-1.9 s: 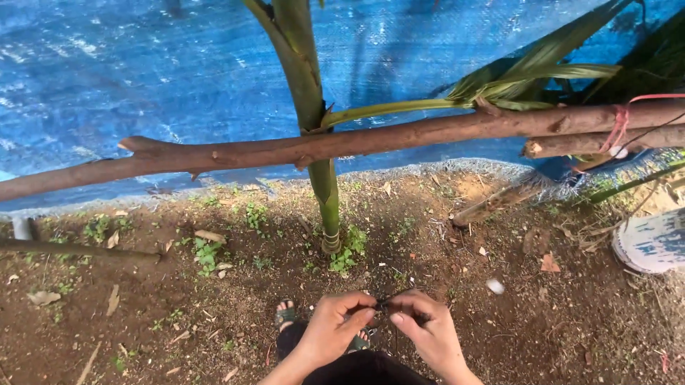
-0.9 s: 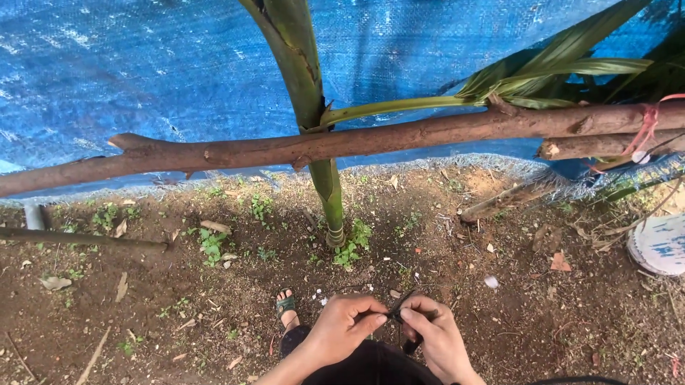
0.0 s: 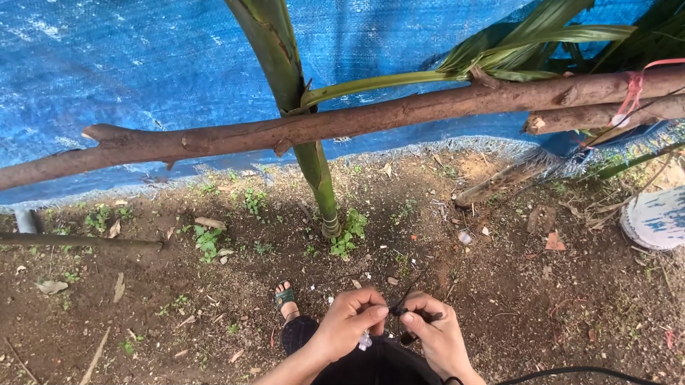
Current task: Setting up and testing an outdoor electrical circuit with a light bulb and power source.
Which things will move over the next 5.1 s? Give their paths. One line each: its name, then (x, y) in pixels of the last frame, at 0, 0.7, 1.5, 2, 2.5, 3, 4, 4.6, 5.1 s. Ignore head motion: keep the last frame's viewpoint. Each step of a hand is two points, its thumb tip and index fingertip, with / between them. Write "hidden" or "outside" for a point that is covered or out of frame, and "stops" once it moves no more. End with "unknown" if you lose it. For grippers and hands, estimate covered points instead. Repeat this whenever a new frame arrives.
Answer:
thin black wire with small light bulbs: (395, 310) (401, 316) (406, 311) (406, 316) (403, 320) (405, 328) (412, 321) (405, 325) (401, 337)
thick black power cable: (567, 369) (569, 375) outside (587, 383) (579, 384) outside outside outside outside
small black-handled tool: (411, 336) (413, 349) (446, 328) (442, 330) (438, 333) (438, 328) (444, 335) (461, 323) (476, 314)
left hand: (390, 310)/(384, 321) (394, 320)/(388, 324) (397, 318)/(395, 324) (395, 320)/(393, 325) (399, 326)/(400, 330) (401, 335)/(400, 339) (407, 324)/(408, 328) (401, 324)/(403, 327) (396, 335)/(395, 345)
right hand: (401, 316)/(400, 316) (410, 315)/(412, 321) (420, 320)/(423, 305) (414, 322)/(413, 308) (413, 320)/(409, 314) (412, 322)/(410, 328) (415, 315)/(413, 323) (419, 326)/(411, 320) (410, 335)/(404, 332)

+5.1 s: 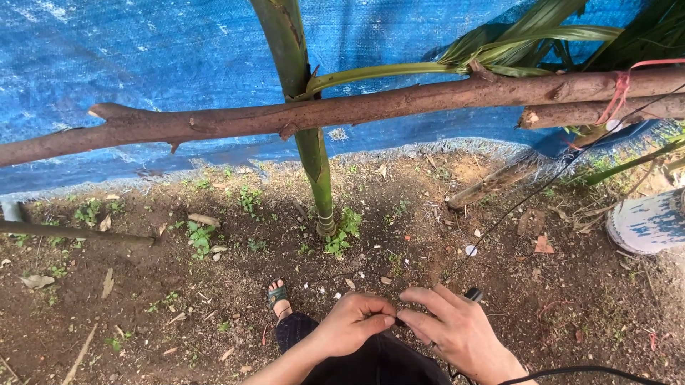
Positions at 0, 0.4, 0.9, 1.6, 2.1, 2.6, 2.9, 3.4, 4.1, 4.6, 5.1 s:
thin black wire with small light bulbs: (399, 320) (397, 323) (398, 320) (400, 314) (395, 301) (398, 297) (395, 299) (394, 300) (395, 300) (402, 298) (415, 304)
thick black power cable: (567, 369) (567, 375) (568, 380) (562, 373) (562, 376) outside (559, 384) (557, 384) (554, 377) (562, 382) (555, 371)
small black-handled tool: (472, 296) (468, 299) (468, 301) (438, 318) hidden hidden hidden hidden hidden hidden hidden
left hand: (394, 318)/(393, 328) (394, 325)/(394, 334) (391, 322)/(390, 329) (395, 315)/(398, 315) (387, 304)/(390, 310) (391, 301)/(394, 301) (386, 303)/(394, 308) (387, 306)/(388, 313) (388, 306)/(378, 316) (388, 322)/(385, 340) (412, 308)/(407, 302)
right hand: (409, 318)/(403, 314) (405, 322)/(405, 321) (406, 322)/(402, 308) (408, 312)/(407, 314) (403, 306)/(405, 297) (402, 299)/(403, 299) (399, 304)/(400, 303) (399, 309)/(399, 300) (401, 304)/(398, 304) (425, 299)/(420, 290) (419, 310)/(418, 312)

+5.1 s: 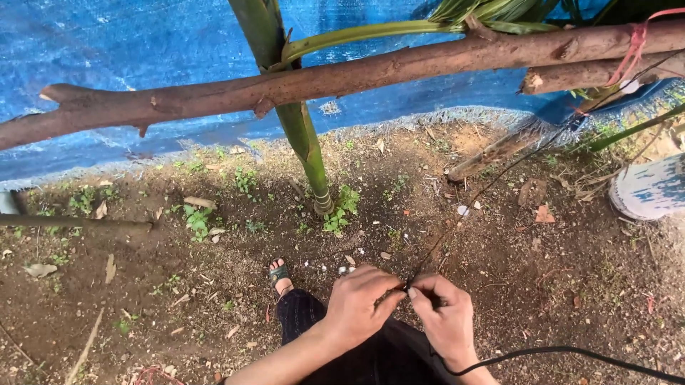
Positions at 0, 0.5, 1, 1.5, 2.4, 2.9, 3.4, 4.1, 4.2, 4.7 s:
thin black wire with small light bulbs: (408, 286) (400, 290) (408, 295) (404, 286) (416, 305) (417, 311) (413, 314) (414, 320) (413, 320) (404, 301)
thick black power cable: (551, 349) (549, 350) (557, 355) (555, 348) (562, 359) (560, 364) (553, 361) (555, 375) (555, 377) (552, 372)
small black-handled tool: hidden (426, 306) (422, 320) (426, 321) (432, 322) (440, 325) (448, 327) (461, 326) (461, 327) (442, 338)
left hand: (404, 292)/(400, 285) (390, 293)/(394, 299) (391, 294)/(398, 299) (394, 294)/(393, 298) (405, 314)/(403, 322) (400, 314)/(399, 324) (405, 321)/(407, 316) (416, 303)/(413, 312) (415, 300)/(414, 311) (408, 291)/(405, 294)
right hand: (413, 291)/(411, 293) (407, 300)/(402, 301) (411, 302)/(410, 308) (408, 295)/(410, 296) (421, 308)/(424, 319) (419, 318)/(418, 331) (415, 322)/(421, 313) (417, 335)/(415, 336) (414, 337)/(414, 337) (419, 328)/(412, 319)

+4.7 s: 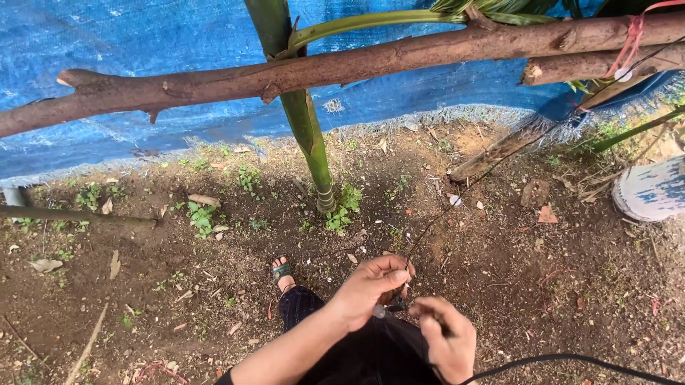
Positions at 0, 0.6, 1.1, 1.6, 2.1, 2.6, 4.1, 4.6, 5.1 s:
thin black wire with small light bulbs: (405, 289) (400, 283) (399, 289) (399, 292) (402, 283) (407, 290) (416, 276) (410, 285) (404, 289)
thick black power cable: (551, 356) (545, 332) (539, 333) (542, 334) (542, 335) (549, 337) (545, 321) (545, 330) (544, 335)
small black-handled tool: (442, 325) (429, 306) (434, 303) (433, 305) (438, 315) (441, 306) (449, 299) (443, 300) (437, 300)
left hand: (409, 278)/(406, 281) (399, 293)/(397, 298) (397, 296)/(384, 309) (397, 299)/(395, 308) (410, 295)/(403, 298) (409, 303)/(400, 308) (424, 289)/(412, 293) (409, 292)/(390, 305) (406, 306)/(391, 309)
right hand: (420, 315)/(413, 306) (410, 292)/(411, 284) (411, 291)/(408, 296) (413, 290)/(418, 310) (413, 296)/(414, 293) (416, 294)/(416, 305) (425, 283)/(426, 289) (416, 288)/(416, 300) (410, 287)/(413, 298)

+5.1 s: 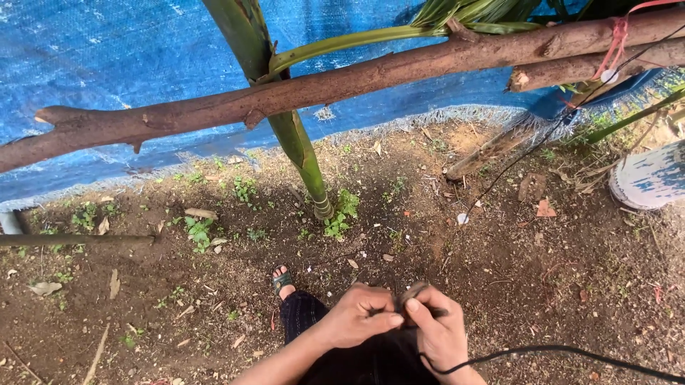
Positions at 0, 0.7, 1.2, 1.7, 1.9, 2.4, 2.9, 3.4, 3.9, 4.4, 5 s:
thin black wire with small light bulbs: (402, 305) (402, 309) (403, 311) (399, 322) (396, 315) (393, 317) (388, 318) stops
thick black power cable: (546, 348) (556, 362) (562, 362) (566, 370) (558, 360) (558, 367) (555, 374) (558, 340) (549, 361) (552, 365) (549, 354)
small black-handled tool: (437, 313) (437, 320) (437, 325) (432, 320) (420, 331) (439, 323) (461, 314) (463, 324) (419, 338) (423, 334) (453, 300)
left hand: (404, 323)/(390, 327) (403, 307)/(387, 331) (400, 319)/(389, 337) (396, 337)/(384, 346) (398, 322)/(390, 338) (387, 324)/(369, 329) (381, 325)/(366, 332) (386, 340)/(370, 349) (377, 320)/(375, 322) (385, 314)/(383, 319) (382, 323)/(376, 331)
right hand: (408, 302)/(412, 312) (406, 318)/(408, 314) (413, 313)/(412, 312) (406, 309)/(407, 323) (416, 297)/(405, 300) (402, 321)/(398, 310) (393, 322)/(394, 319) (431, 305)/(432, 300) (390, 324)/(393, 319) (395, 319)/(393, 310) (399, 317)/(387, 313)

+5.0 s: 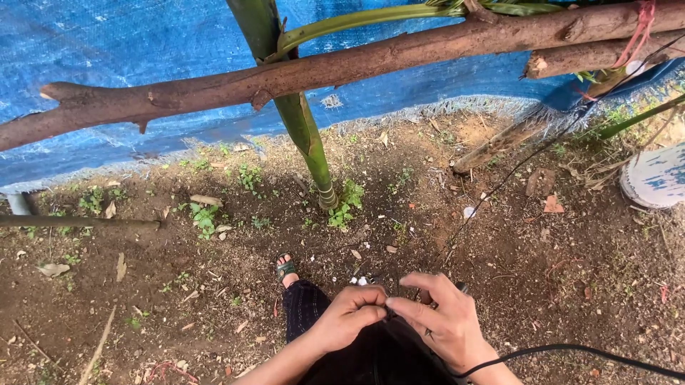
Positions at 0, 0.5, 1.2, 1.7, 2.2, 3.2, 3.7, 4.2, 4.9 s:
thin black wire with small light bulbs: (387, 306) (397, 301) (409, 292) (409, 297) (408, 300) (414, 305) (417, 302) (413, 297) (408, 283)
small black-handled tool: (459, 290) (469, 286) (480, 289) (477, 296) (456, 311) (449, 318) (449, 314) (455, 310) (434, 312)
left hand: (385, 311)/(379, 320) (393, 308)/(391, 309) (412, 303)/(410, 296) (410, 308)/(398, 311) (408, 310)/(399, 313) (412, 311)/(408, 312) (412, 308)/(412, 299) (404, 296)/(407, 299) (403, 291)/(404, 290)
right hand: (403, 306)/(391, 301) (407, 304)/(405, 302) (422, 294)/(422, 293) (418, 296)/(417, 295) (427, 305)/(421, 294) (426, 303)/(423, 302) (428, 302)/(427, 298) (425, 302)/(427, 282) (411, 293)/(413, 285)

